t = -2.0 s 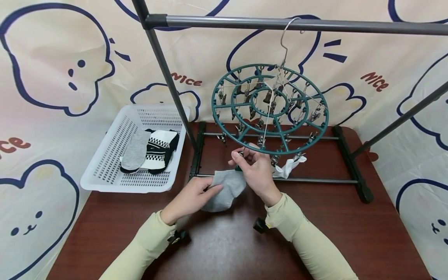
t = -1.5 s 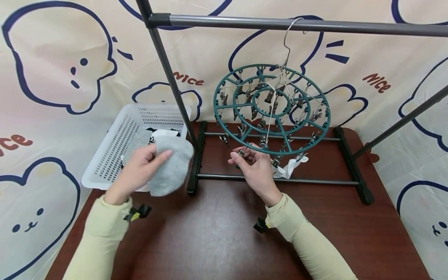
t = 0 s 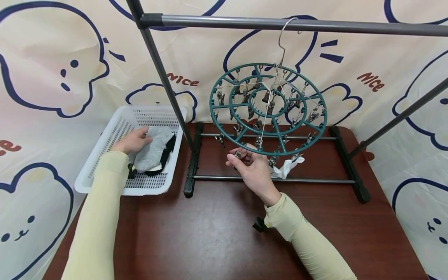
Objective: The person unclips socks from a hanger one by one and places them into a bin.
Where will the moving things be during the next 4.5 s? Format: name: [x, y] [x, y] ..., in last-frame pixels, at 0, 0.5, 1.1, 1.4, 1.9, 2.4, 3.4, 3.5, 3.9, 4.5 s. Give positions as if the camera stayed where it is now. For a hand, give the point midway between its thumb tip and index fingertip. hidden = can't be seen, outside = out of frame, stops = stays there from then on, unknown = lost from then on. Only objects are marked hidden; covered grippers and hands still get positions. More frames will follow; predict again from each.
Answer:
gray sock: [153, 150] [152, 152] [152, 156] [153, 157] [153, 157] [152, 157] [143, 152] stops
left hand: [147, 137] [149, 140] [153, 148] [154, 149] [153, 153] [154, 154] [151, 156] [151, 165] [142, 186] [140, 187]
right hand: [225, 155] [223, 156] [223, 157] [223, 158] [222, 158] [223, 159] [222, 160] [222, 160] [222, 157] [245, 163]

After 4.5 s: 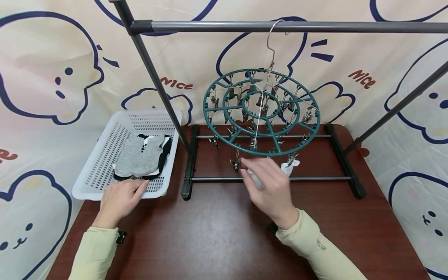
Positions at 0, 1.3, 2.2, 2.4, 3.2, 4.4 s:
white sock: [256, 179] [256, 179] [256, 179] [256, 179] [256, 179] [228, 178]
left hand: [138, 190] [138, 190] [138, 190] [136, 190] [153, 177] [225, 173]
right hand: [239, 163] [270, 149] [246, 150] stops

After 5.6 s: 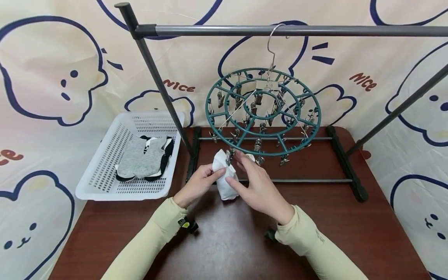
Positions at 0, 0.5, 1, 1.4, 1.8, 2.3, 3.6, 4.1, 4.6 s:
white sock: [225, 177] [229, 180] [229, 181] [228, 182] [226, 187] [211, 188] [150, 141] [130, 133] [119, 127]
left hand: [223, 172] [226, 173] [226, 174] [225, 175] [223, 183] [205, 186] [141, 133] [121, 125] [108, 117]
right hand: [227, 164] [220, 153] [224, 149] [224, 149] [223, 151] [223, 151] [220, 154] stops

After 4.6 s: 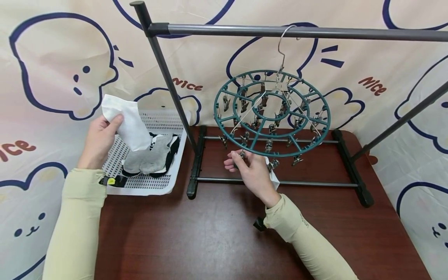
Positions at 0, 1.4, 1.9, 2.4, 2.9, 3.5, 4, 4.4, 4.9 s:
white sock: [128, 123] [127, 126] [153, 140] [163, 142] [161, 142] [160, 143] [160, 150] [158, 151] [155, 152]
left hand: [117, 113] [125, 116] [150, 130] [163, 132] [158, 134] [158, 134] [162, 145] stops

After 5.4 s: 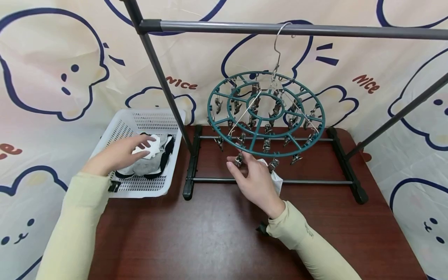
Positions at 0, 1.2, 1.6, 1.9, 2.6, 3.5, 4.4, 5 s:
white sock: [275, 180] [275, 180] [275, 180] [268, 180] [250, 180] [226, 178] [220, 187] [217, 191]
left hand: [149, 148] [147, 187] [147, 187] [147, 187] [146, 186] [173, 173] [216, 183] [212, 189]
right hand: [225, 156] [284, 162] [278, 163] [274, 166] [253, 167] [226, 164] [220, 163] [223, 159]

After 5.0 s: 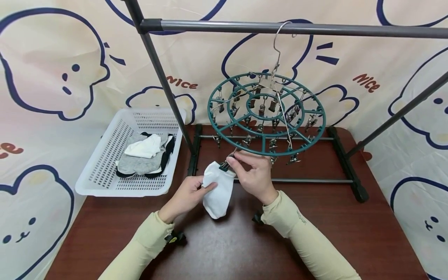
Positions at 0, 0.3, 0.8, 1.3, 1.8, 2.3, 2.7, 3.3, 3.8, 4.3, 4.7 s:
white sock: [218, 190] [211, 188] [182, 173] [153, 148] [139, 150] [140, 158] [141, 159] [145, 158] stops
left hand: [213, 188] [205, 188] [177, 173] [147, 149] [131, 149] [134, 156] [141, 154] [142, 151] [142, 143] [143, 153] [143, 160]

